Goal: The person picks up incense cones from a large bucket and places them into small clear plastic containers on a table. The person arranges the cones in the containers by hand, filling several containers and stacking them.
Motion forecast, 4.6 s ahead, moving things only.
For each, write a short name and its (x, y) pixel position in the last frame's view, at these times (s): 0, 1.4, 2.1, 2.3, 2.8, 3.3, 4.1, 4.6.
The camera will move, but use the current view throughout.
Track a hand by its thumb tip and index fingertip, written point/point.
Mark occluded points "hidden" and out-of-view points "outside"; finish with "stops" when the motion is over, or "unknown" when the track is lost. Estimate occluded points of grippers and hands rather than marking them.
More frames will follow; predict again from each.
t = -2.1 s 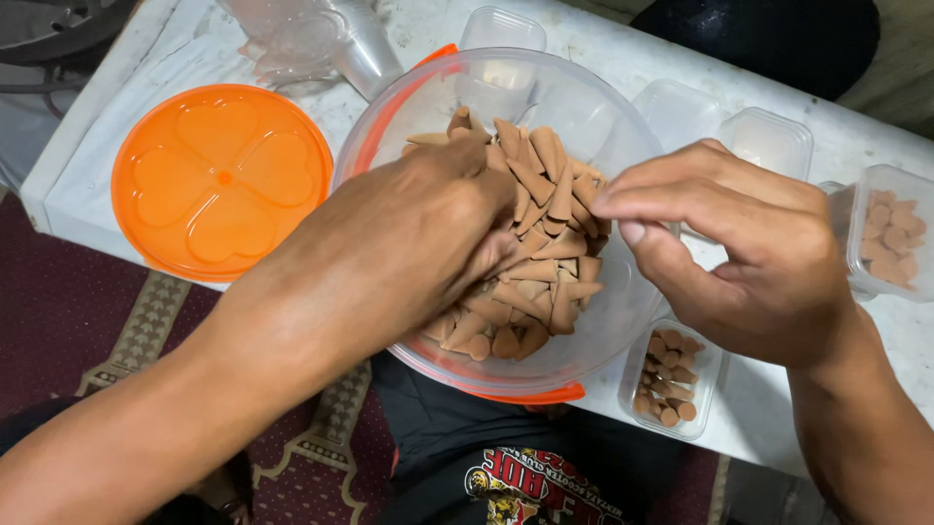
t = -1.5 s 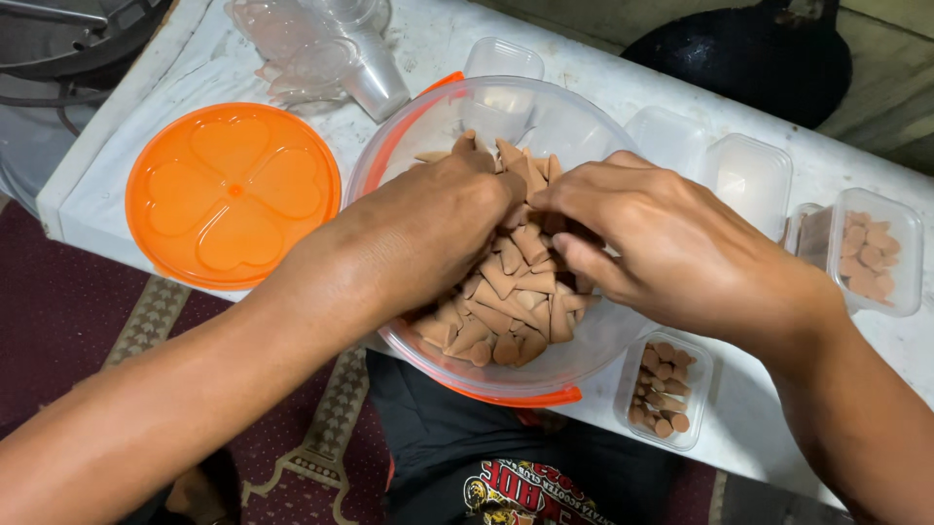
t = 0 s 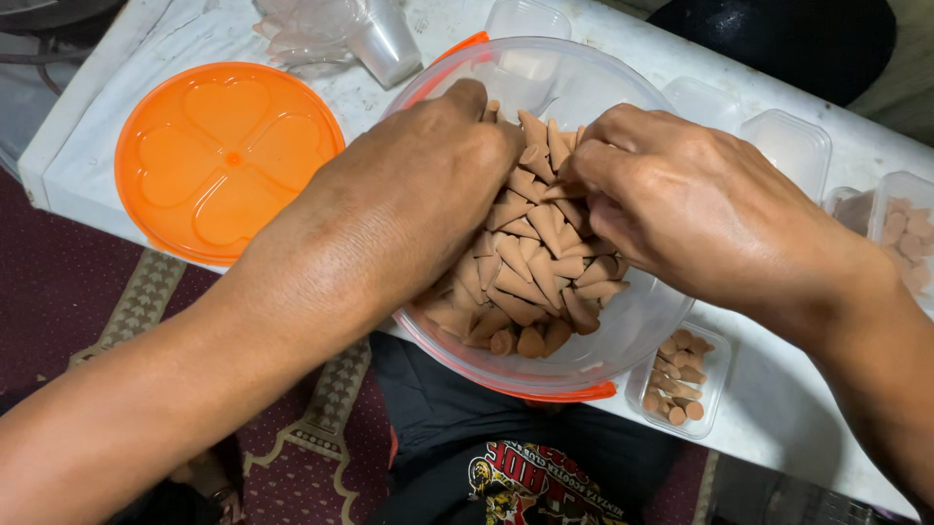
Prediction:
small clear plastic container of cones: (679, 378) (679, 378) (718, 376) (729, 375) (705, 369) (698, 371) stops
brown incense cone: (560, 191) (751, 318) (795, 393) (766, 387) (738, 379) (743, 378) (703, 370) (705, 368)
left hand: (458, 174)/(486, 175) (718, 340)/(672, 327) (780, 400)/(799, 375) (715, 353)/(718, 320) (693, 363)/(691, 312) (700, 353)/(697, 314) (690, 345)/(694, 313) (692, 345)/(694, 312)
right hand: (608, 207)/(592, 202) (753, 325)/(760, 312) (762, 404)/(784, 371) (754, 399)/(778, 376) (739, 386)/(758, 376) (740, 382)/(761, 370) (704, 379)/(709, 373) (705, 380)/(708, 368)

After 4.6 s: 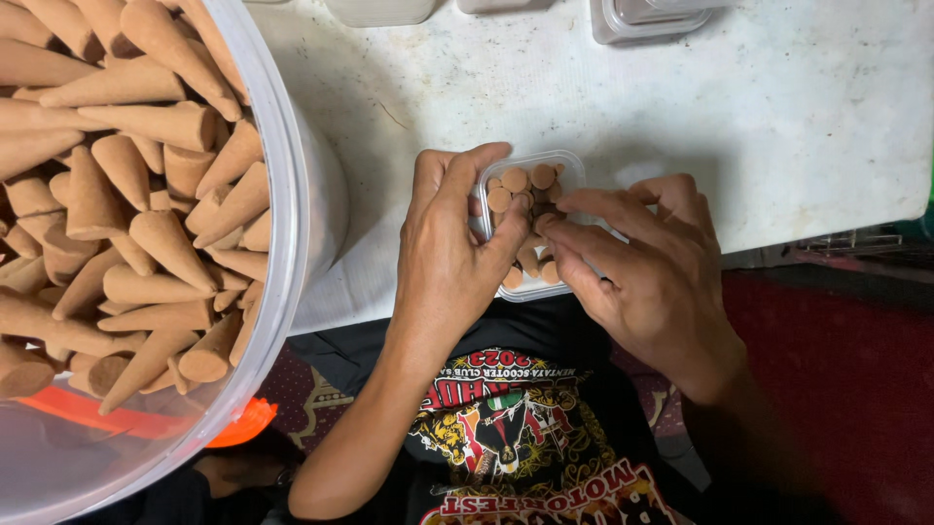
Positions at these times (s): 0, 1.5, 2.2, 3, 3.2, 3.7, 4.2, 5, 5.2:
small clear plastic container of cones: (533, 225) (541, 217) (552, 219) stops
brown incense cone: hidden hidden hidden hidden hidden outside outside (593, 171) (633, 197)
left hand: (517, 201)/(508, 150) (496, 227)/(480, 165) unknown
right hand: (554, 235)/(546, 222) (623, 199)/(621, 173) unknown

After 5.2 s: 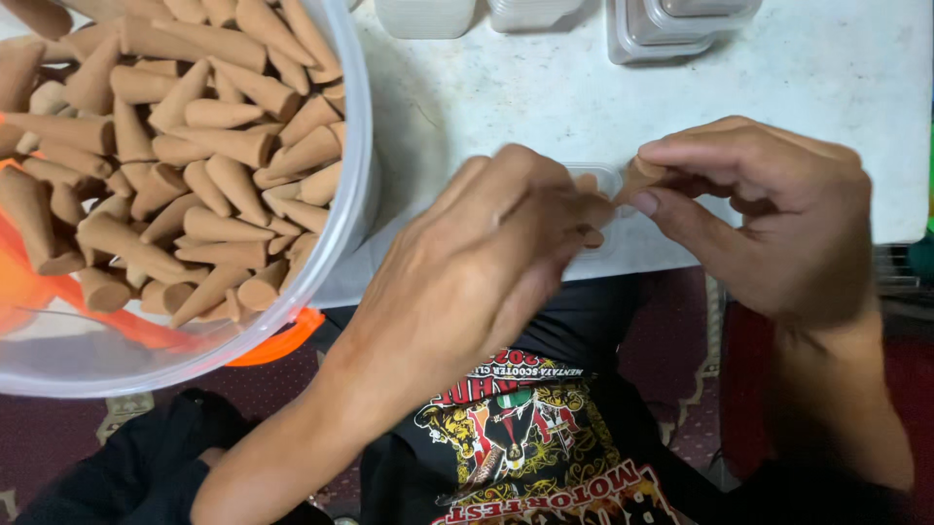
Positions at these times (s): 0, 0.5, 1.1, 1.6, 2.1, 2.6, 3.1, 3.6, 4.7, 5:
small clear plastic container of cones: (572, 209) (551, 210) (552, 212) (548, 211) (549, 215) (551, 220) (551, 220) (551, 220) (551, 220) (556, 214)
brown incense cone: (642, 175) (586, 195) (582, 199) (575, 198) hidden hidden hidden hidden hidden hidden
brown incense cone: hidden hidden hidden hidden hidden hidden hidden outside (436, 175) (629, 171)
left hand: (567, 246)/(596, 213) (556, 184)/(552, 143) (553, 188)/(547, 149) (541, 181)/(537, 135) (374, 295)/(379, 118) outside outside outside (355, 250)/(367, 123) (590, 215)/(654, 181)
right hand: (634, 194)/(646, 157) (584, 198)/(593, 193) (584, 196)/(583, 198) (588, 205)/(590, 202) (516, 104)/(520, 135) (76, 114)/(35, 131) (143, 150)/(128, 119) outside (487, 186)/(470, 42) (622, 201)/(647, 120)

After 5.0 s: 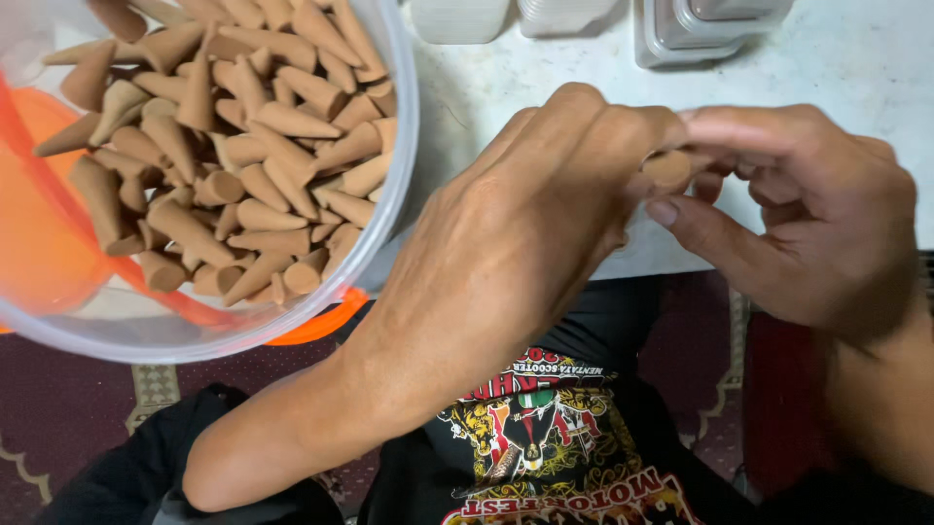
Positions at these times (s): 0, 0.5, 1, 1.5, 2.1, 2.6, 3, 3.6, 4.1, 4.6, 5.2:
brown incense cone: (665, 171) (626, 221) (606, 214) (606, 219) (605, 216) hidden hidden hidden hidden hidden hidden
left hand: (628, 211)/(695, 177) (585, 199)/(598, 145) (594, 193)/(607, 150) (583, 186)/(592, 147) (566, 183)/(579, 127) (364, 371)/(384, 234) outside outside outside outside outside
right hand: (654, 203)/(682, 122) (629, 233)/(634, 211) (602, 220)/(610, 213) (624, 223)/(607, 212) (636, 209)/(623, 202) (518, 175)/(516, 213) (131, 183)/(124, 159) (183, 202)/(219, 205) (206, 206)/(234, 196) (164, 149)/(237, 155) (124, 116)/(108, 130)

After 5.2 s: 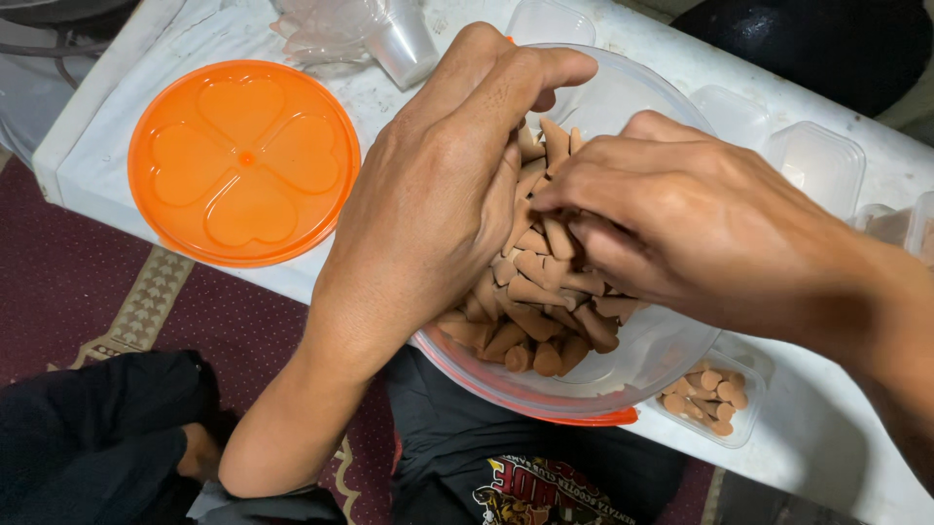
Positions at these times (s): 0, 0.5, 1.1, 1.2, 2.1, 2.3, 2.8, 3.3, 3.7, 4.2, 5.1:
small clear plastic container of cones: (706, 398) (706, 398) (706, 398) (706, 398) (706, 398) (706, 398) (706, 398) (714, 390) (720, 384) (703, 382) (711, 381)
brown incense cone: hidden hidden hidden hidden (623, 257) (646, 233) (701, 292) (857, 407) (769, 409) (762, 404) (726, 391)
left hand: (493, 147)/(583, 69) (479, 155)/(578, 71) (500, 148)/(578, 78) (497, 150)/(579, 80) (557, 153)/(588, 116) (565, 237)/(575, 223) (678, 335)/(614, 317) (818, 436)/(802, 455) (714, 379)/(742, 362) (704, 389)/(732, 334) (708, 383)/(728, 334)
right hand: (584, 223)/(551, 218) (604, 269)/(651, 283) (520, 302)/(523, 294) (531, 278)/(525, 285) (621, 215)/(639, 230) (652, 240)/(621, 213) (724, 323)/(709, 277) (860, 435)/(913, 421) (780, 423)/(788, 417) (768, 417)/(784, 417) (722, 394)/(731, 390)

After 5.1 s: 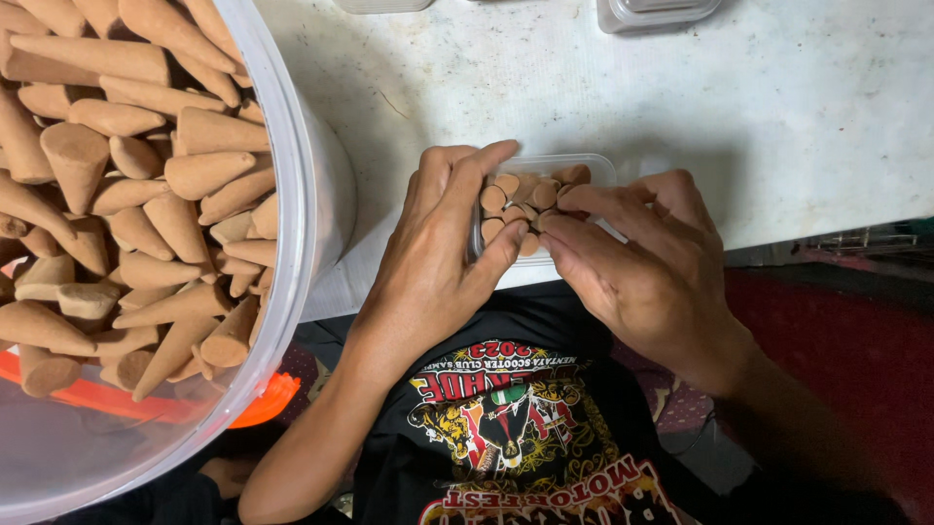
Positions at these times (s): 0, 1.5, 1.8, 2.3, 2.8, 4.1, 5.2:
small clear plastic container of cones: (540, 210) (536, 206) (536, 205) (504, 222) (465, 280) (465, 280) hidden
brown incense cone: hidden hidden hidden hidden hidden outside (614, 299)
left hand: (514, 228)/(512, 148) (505, 233)/(508, 171) (502, 236)/(507, 171) (498, 276)/(491, 186) unknown
right hand: (549, 225)/(548, 219) (580, 223)/(560, 215) (591, 219)/(570, 207) (572, 226)/(561, 204) (363, 276)/(369, 254) outside (603, 303)/(647, 234)

